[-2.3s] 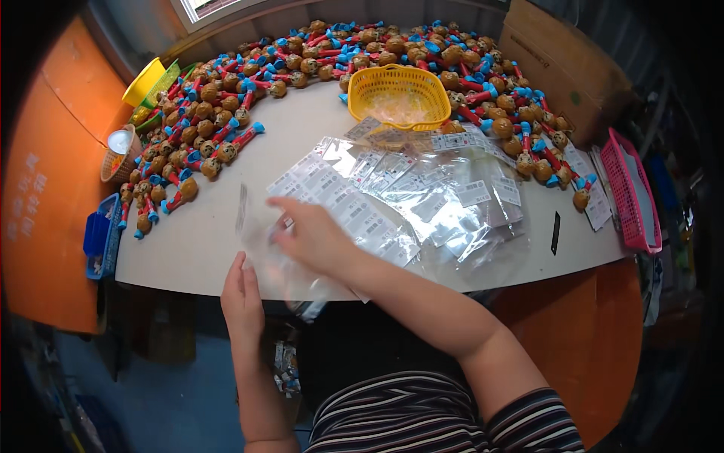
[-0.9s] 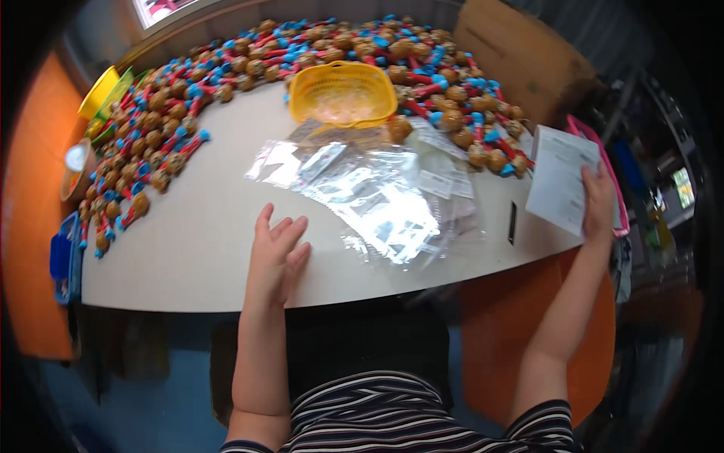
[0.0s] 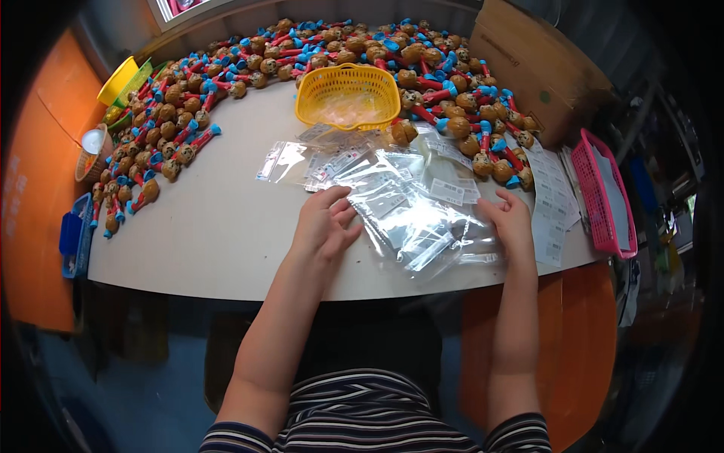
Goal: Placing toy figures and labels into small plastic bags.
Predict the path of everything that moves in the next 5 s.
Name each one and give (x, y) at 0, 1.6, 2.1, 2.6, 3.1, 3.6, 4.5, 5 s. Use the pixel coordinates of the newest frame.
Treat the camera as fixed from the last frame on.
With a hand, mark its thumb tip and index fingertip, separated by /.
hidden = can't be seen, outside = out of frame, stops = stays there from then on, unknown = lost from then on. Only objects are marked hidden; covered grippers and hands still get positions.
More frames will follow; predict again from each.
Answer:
pile of labeled clear plastic bags: (407, 204) (220, 213) (222, 221) (228, 210) stops
clear plastic bag with barcode label: hidden hidden hidden hidden hidden hidden (263, 214) (273, 188)
left hand: (345, 186)/(340, 188) (204, 219)/(196, 212) (187, 213)/(187, 214) (226, 213)/(194, 194) (235, 206)/(212, 191) (239, 241)/(234, 232) (255, 262)/(260, 248) (280, 237)/(273, 219)
right hand: (479, 204)/(497, 194) (268, 210)/(271, 172) (274, 216)/(284, 173) (270, 200)/(276, 173) (293, 207)/(300, 182) (302, 197)/(301, 188) (288, 220)/(288, 228) (297, 207)/(301, 220)

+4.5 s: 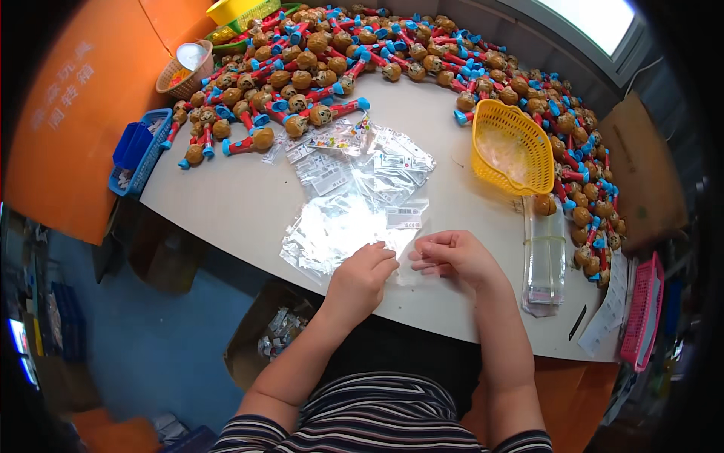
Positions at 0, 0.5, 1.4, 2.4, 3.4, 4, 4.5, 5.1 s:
yellow mesh basket: (512, 149) (512, 149) (512, 149) (596, 174) (614, 176) stops
red and blue toy figure with brown head: (544, 205) (544, 205) (544, 205) (544, 205) (544, 205) (519, 186) (531, 237) (470, 285)
clear plastic bag with barcode label: (405, 226) (422, 202) (436, 213) (418, 217) (428, 218) (426, 214) (420, 215) (432, 219)
left hand: (381, 272)/(395, 262) (420, 259)/(419, 238) (428, 255)/(431, 233) (412, 247)/(415, 242) (413, 251)/(418, 245) (415, 251)/(419, 244) (414, 249)/(419, 242) (440, 246)/(437, 243)
right hand: (427, 242)/(420, 247) (438, 232)/(436, 246) (436, 238)/(433, 247) (611, 215)/(606, 219) (549, 194)/(541, 176) (532, 187)/(524, 175) (532, 257)/(521, 252) (474, 312)/(479, 302)

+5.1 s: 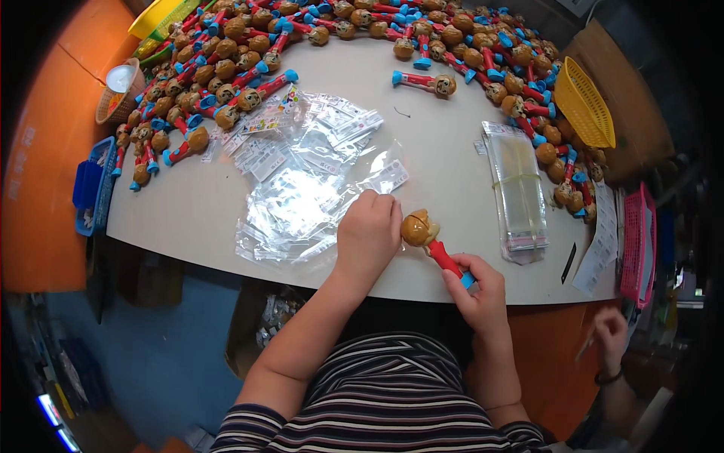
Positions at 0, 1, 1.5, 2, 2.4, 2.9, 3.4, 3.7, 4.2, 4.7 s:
red and blue toy figure with brown head: (434, 246) (425, 220) stops
small silver foil packet: hidden (465, 219) (468, 218) (469, 217) (453, 244) (441, 334) (436, 334) (432, 335) (554, 245) (594, 112)
clear plastic bag with barcode label: (382, 179) (367, 190) stops
left hand: (397, 207)/(393, 204) (376, 252)/(374, 238) (398, 283)/(400, 272) (440, 294)/(444, 285) (452, 263)/(447, 252) (418, 344)/(421, 340) outside (386, 440)/(376, 402) (349, 339)/(352, 324) (350, 309)/(353, 306)
right hand: (447, 272)/(452, 260) (474, 229)/(484, 226) (478, 231)/(483, 231) (480, 226)/(484, 225) (466, 259)/(467, 253) (455, 333)/(442, 325) outside (456, 343)/(446, 333) (568, 237)/(568, 223) (611, 104)/(613, 102)

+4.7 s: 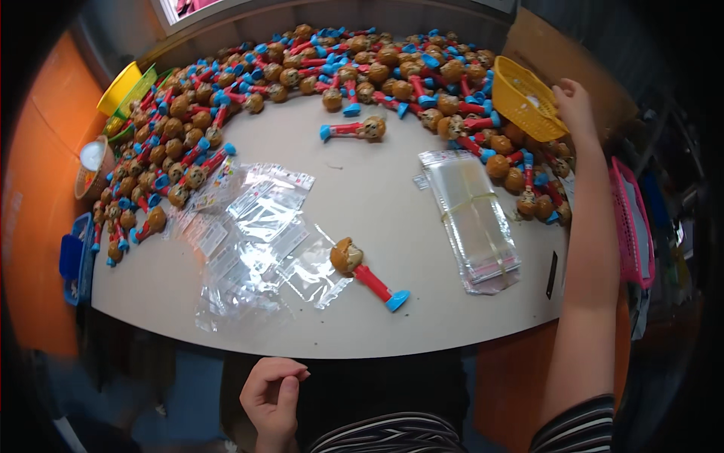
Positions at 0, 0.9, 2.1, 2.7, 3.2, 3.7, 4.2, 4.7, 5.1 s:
red and blue toy figure with brown head: (365, 273) (384, 262) (361, 220) (366, 218) (381, 215) (413, 288) (413, 290) (405, 288) (395, 296)
clear plastic bag with barcode label: (305, 251) (298, 242) (309, 237) (318, 237) (321, 237) (336, 231) (333, 242) (319, 237) (331, 236)
left hand: (292, 375)/(295, 371) (329, 286)/(319, 273) (334, 284)/(329, 274) (335, 283)/(331, 270) (342, 279)/(339, 272) (374, 271)/(373, 265) (378, 277)/(378, 269) (363, 273)/(363, 266) (368, 280)/(369, 272)
right hand: (549, 85)/(551, 82) (401, 291)/(409, 280) (344, 278)/(367, 262) (350, 277)/(367, 264) (368, 269)/(383, 255) (428, 307)/(426, 316) (423, 309)/(428, 297) (429, 292)/(407, 312) (406, 308)/(401, 311)

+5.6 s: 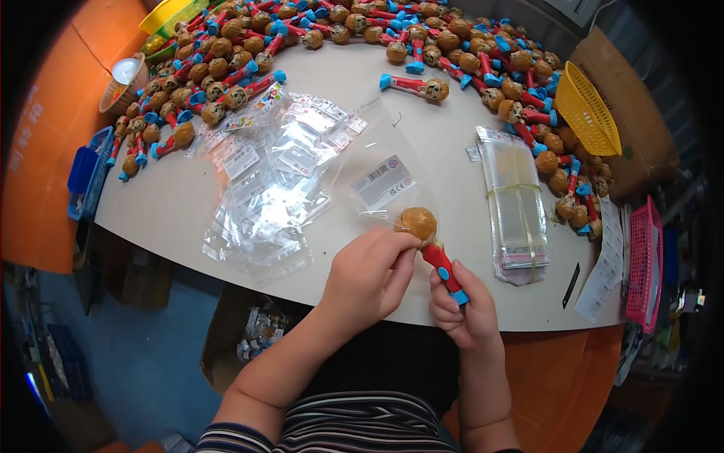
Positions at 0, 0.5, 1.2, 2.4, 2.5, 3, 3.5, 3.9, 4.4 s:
red and blue toy figure with brown head: (431, 251) (412, 255) (399, 234) (381, 212) (380, 213) (382, 210) (394, 203) stops
clear plastic bag with barcode label: (379, 176) (376, 197) (382, 206) (381, 209) (381, 210) (382, 210) (393, 200) stops
left hand: (409, 254)/(415, 242) (407, 257)/(414, 244) (416, 276)/(422, 263) (421, 290)/(424, 278) (421, 290)/(422, 278) (403, 297)/(399, 291) (245, 186)/(250, 190) (248, 145)/(251, 152) (233, 159)/(236, 164)
right hand: (453, 264)/(430, 282) (422, 294)/(431, 269) (428, 295)/(442, 277) (435, 268)/(429, 271) (432, 269)/(423, 275) (437, 261)/(428, 268) (445, 263)/(439, 271) (450, 260)/(443, 269) (604, 140)/(589, 148)

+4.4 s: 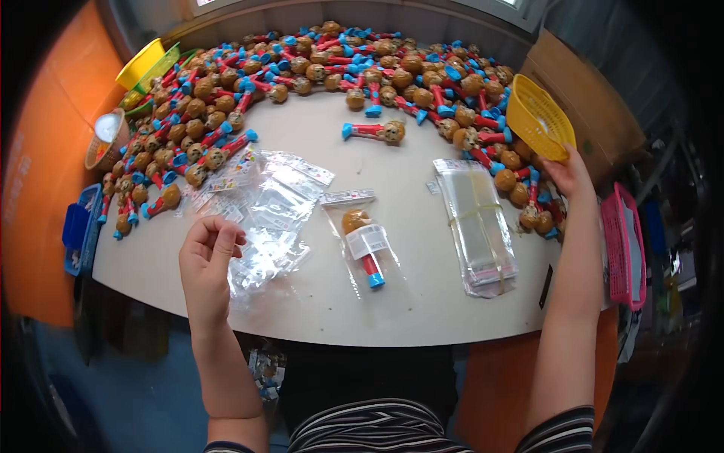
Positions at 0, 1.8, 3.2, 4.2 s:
yellow mesh basket: (540, 118) (165, 233) stops
red and blue toy figure with brown head: (364, 246) (364, 246) (377, 254) (162, 245)
clear plastic bag with barcode label: (363, 242) (366, 243) (380, 252) (160, 239)
left hand: (226, 224)/(229, 227) (365, 311)/(377, 298) (369, 298)/(351, 275) (292, 299)/(285, 287)
right hand: (564, 142)/(551, 153) (422, 297)/(412, 289) (410, 290)/(410, 293) (341, 295)/(339, 292)

